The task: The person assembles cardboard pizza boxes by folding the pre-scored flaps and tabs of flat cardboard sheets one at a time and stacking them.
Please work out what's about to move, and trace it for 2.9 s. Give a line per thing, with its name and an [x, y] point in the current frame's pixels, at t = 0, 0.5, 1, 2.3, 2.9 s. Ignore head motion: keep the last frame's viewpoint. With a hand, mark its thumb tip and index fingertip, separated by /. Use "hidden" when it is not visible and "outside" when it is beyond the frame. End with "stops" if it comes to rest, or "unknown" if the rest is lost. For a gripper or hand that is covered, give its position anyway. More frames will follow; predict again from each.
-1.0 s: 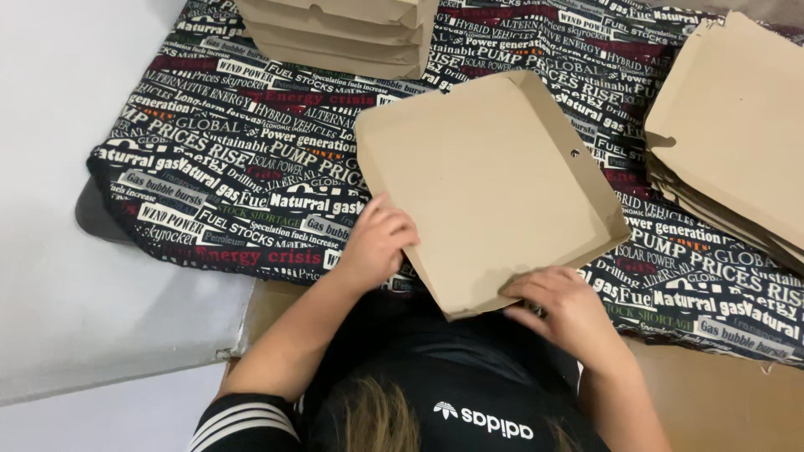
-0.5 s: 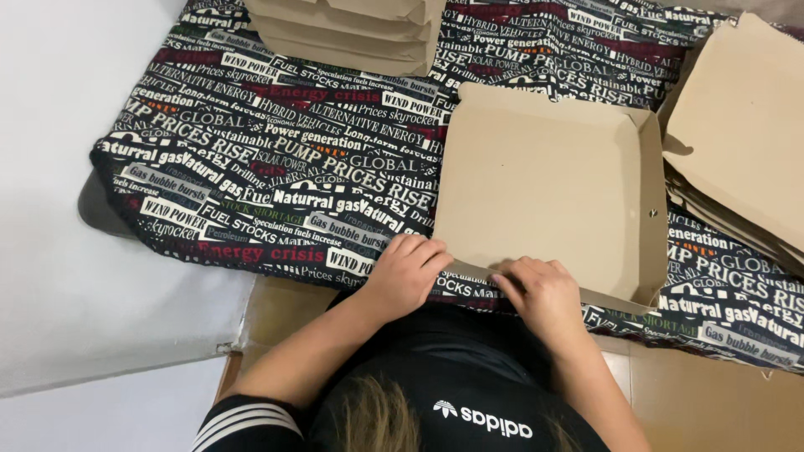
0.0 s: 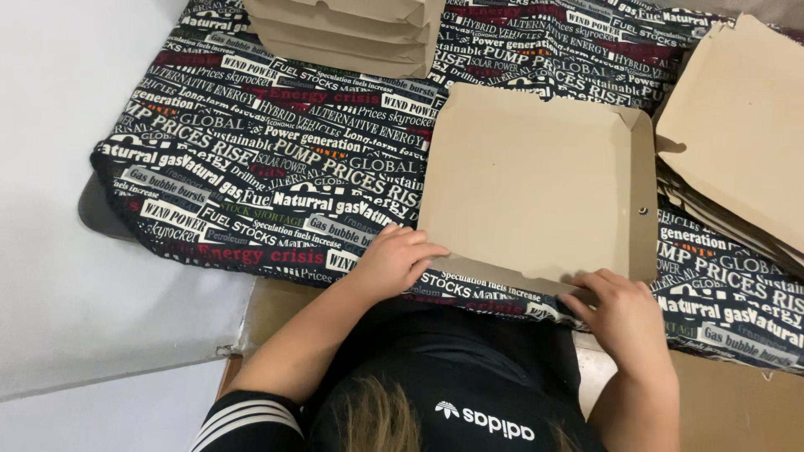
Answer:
flat brown cardboard pizza box sheet: [538, 191] [511, 198] [506, 176] [803, 149] outside
left hand: [428, 259]/[440, 255] [434, 274]/[449, 275] [462, 295]/[456, 289] [422, 265]/[426, 261] [368, 162]/[473, 117]
right hand: [560, 300]/[572, 289] [494, 335]/[490, 304] [503, 275]/[511, 272] [740, 217]/[733, 179] outside/[763, 162]

